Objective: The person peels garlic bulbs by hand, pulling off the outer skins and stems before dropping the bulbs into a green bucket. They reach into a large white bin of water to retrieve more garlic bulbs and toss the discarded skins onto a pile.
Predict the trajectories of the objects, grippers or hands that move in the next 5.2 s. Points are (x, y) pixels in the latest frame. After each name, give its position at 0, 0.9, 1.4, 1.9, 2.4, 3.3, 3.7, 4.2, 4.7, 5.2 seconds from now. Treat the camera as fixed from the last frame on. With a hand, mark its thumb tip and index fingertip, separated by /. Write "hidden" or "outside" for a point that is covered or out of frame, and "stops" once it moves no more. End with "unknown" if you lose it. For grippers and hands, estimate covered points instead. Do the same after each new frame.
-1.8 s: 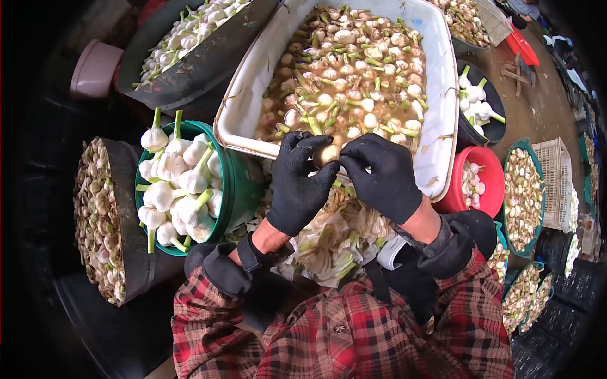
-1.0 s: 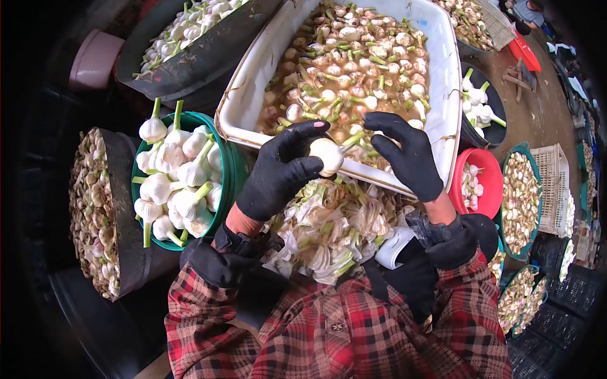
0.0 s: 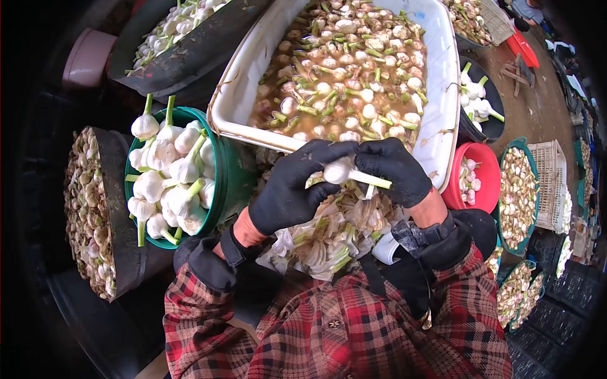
white garlic bulb with green stem: (339, 171) (301, 173) (302, 174) (295, 166) (302, 175) (310, 187) (312, 194) (309, 177) (308, 196) (297, 195)
white garlic bulb with green stem: (369, 111) (369, 111) (359, 106) (309, 135) (317, 148) (324, 147) (328, 160) (326, 159) (329, 163) (321, 167)
left hand: (336, 186)/(351, 142) (307, 141)/(314, 141) (312, 156)/(317, 136) (320, 146)/(311, 127) (326, 156)/(315, 137) (330, 156)/(331, 142) (336, 173)/(335, 159) (335, 170)/(322, 146) (324, 171)/(330, 142) (311, 175)/(322, 149)
right hand: (358, 163)/(350, 167) (374, 130)/(376, 121) (376, 122)/(375, 116) (334, 139)/(335, 129) (336, 147)/(340, 144) (345, 150)/(344, 141) (347, 156)/(348, 147) (341, 157)/(342, 152) (358, 144)/(359, 141) (358, 171)/(356, 160)

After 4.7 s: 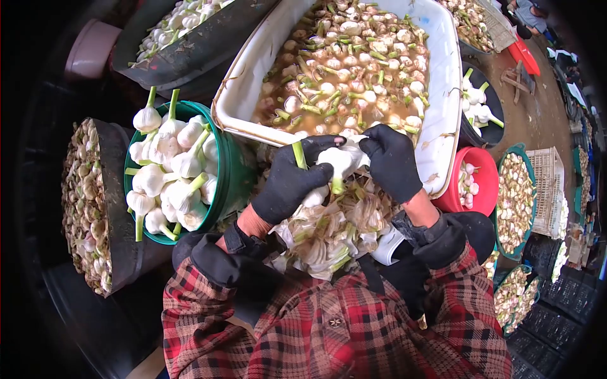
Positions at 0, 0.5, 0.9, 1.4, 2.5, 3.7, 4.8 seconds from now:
white garlic bulb with green stem: (314, 193) (304, 192) (267, 151) (335, 200) (443, 182) hidden hidden
white garlic bulb with green stem: (335, 161) (327, 165) (348, 241) (368, 203) (456, 162) hidden hidden
left hand: (330, 169)/(337, 141) (319, 172)/(330, 147) (288, 149)/(289, 140) (360, 231)/(370, 183) (373, 226)/(375, 183) (353, 187)/(354, 172) (332, 158)/(327, 136)
right hand: (363, 144)/(364, 141) (363, 171)/(361, 160) (355, 224)/(351, 216) (374, 185)/(368, 180) (431, 191)/(441, 155) (378, 96)/(376, 84) (351, 151)/(354, 151)

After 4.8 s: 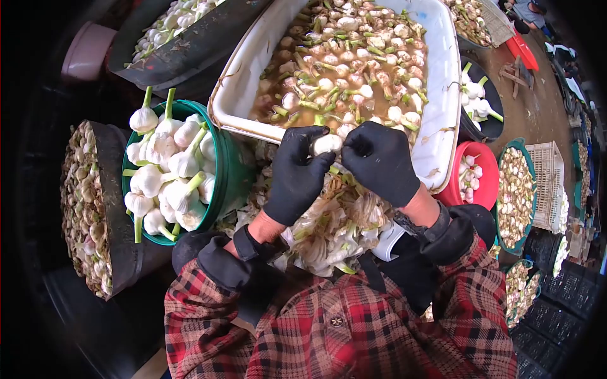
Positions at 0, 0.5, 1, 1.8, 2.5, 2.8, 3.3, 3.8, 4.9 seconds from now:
white garlic bulb with short stem: (327, 146) (328, 144) (330, 148) (336, 156) (332, 152) (334, 155) (321, 155) (351, 177) hidden
left hand: (331, 153)/(325, 131) (333, 158)/(332, 120) (337, 152)/(337, 134) (343, 174)/(340, 141) (333, 166)/(335, 132) (334, 166)/(336, 133) (327, 151)/(331, 128) (357, 185)/(352, 149) (355, 188)/(356, 173)
right hand: (350, 146)/(354, 147) (363, 140)/(359, 125) (351, 153)/(353, 148) (348, 147)/(350, 140) (345, 156)/(349, 157) (355, 153)/(354, 157) (339, 202)/(335, 192) (353, 188)/(358, 161) (356, 113)/(363, 104)

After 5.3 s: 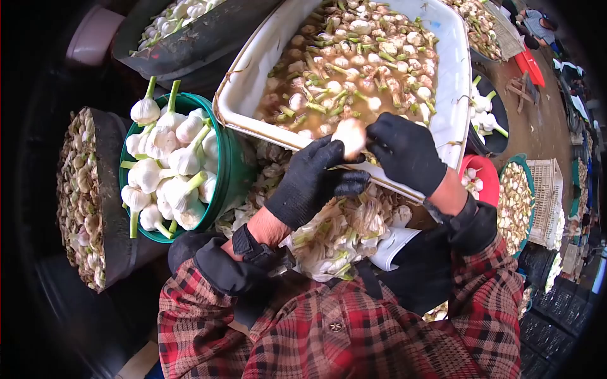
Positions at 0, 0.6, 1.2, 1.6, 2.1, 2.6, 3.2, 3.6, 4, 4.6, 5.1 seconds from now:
pinkish garlic bulb with green stem: (349, 137) (331, 149) (336, 155) (346, 164) (344, 156) (348, 172) (345, 167) (352, 168) (344, 161) (341, 176) (322, 165)
left hand: (336, 146)/(349, 139) (343, 155)/(328, 132) (340, 162)/(330, 141) (347, 171)/(344, 146) (344, 157)/(346, 139) (356, 185)/(352, 162) (354, 177)/(350, 153) (359, 192)/(353, 135) (350, 177)/(337, 137) (351, 183)/(353, 157) (319, 147)/(328, 153)
right hand: (375, 145)/(375, 137) (354, 153)/(355, 144) (356, 160)/(359, 157) (377, 144)/(379, 143) (364, 158)/(366, 144) (366, 165)/(370, 162) (357, 167)/(363, 159) (368, 151)/(372, 153) (356, 164)/(362, 163) (367, 170)/(367, 170) (345, 226)/(338, 219)

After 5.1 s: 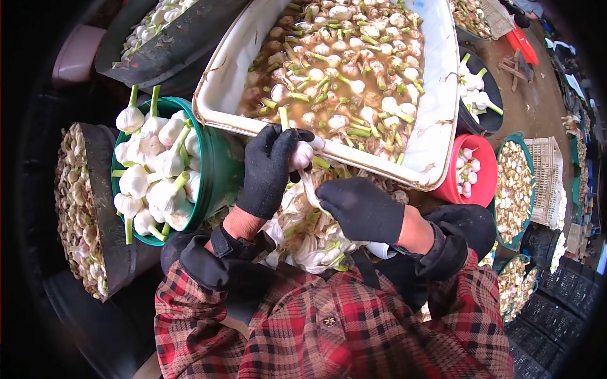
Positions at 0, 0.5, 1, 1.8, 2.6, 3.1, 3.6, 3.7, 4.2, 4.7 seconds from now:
pinkish garlic bulb with green stem: (300, 154) (275, 159) (280, 159) (296, 169) (291, 177) (304, 178) (299, 168) (301, 172) (299, 172) (306, 177)
pink-streaked garlic bulb: hidden hidden (330, 96) (299, 123) (310, 138) (313, 136) (318, 152) (320, 154) (317, 153) (325, 161)
left hand: (294, 136)/(305, 142) (273, 113)/(287, 141) (274, 119)/(290, 123) (302, 132)/(291, 114) (304, 149)/(308, 126) (319, 138)/(321, 128) (326, 159)/(327, 148) (326, 163)/(323, 144) (321, 161)/(320, 130) (334, 167)/(321, 151)
right hand: (330, 216)/(322, 209) (333, 123)/(326, 114) (334, 87)/(331, 88) (318, 129)/(322, 117) (361, 120)/(361, 116) (332, 141)/(335, 131) (334, 150)/(340, 146) (335, 150)/(340, 145) (329, 146)/(336, 139) (338, 143)/(344, 143)

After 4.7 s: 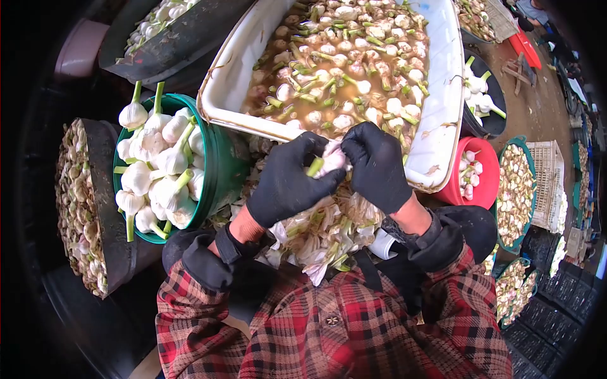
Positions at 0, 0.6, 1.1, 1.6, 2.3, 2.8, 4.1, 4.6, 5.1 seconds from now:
pinkish garlic bulb with green stem: (312, 177) (316, 193) (269, 156) (337, 185) hidden hidden hidden hidden hidden
pink-streaked garlic bulb: (332, 161) (337, 161) (282, 116) (346, 150) hidden hidden hidden hidden hidden
cream garlic bulb: hidden hidden hidden hidden hidden hidden (322, 137) (330, 147) (330, 143)
left hand: (341, 168)/(327, 151) (335, 169)/(329, 151) (275, 131)/(281, 105) (331, 162)/(347, 143) (364, 214)/(374, 191) (352, 187)/(360, 170) (319, 149)/(311, 121) (323, 150)/(330, 128) (327, 143)/(335, 124)
right hand: (345, 143)/(352, 144) (356, 127)/(356, 127) (346, 168)/(343, 156) (326, 201)/(333, 142) (461, 146)/(463, 124) (359, 116)/(364, 116) (343, 141)/(348, 140) (370, 131)/(374, 131) (350, 148)/(351, 135)

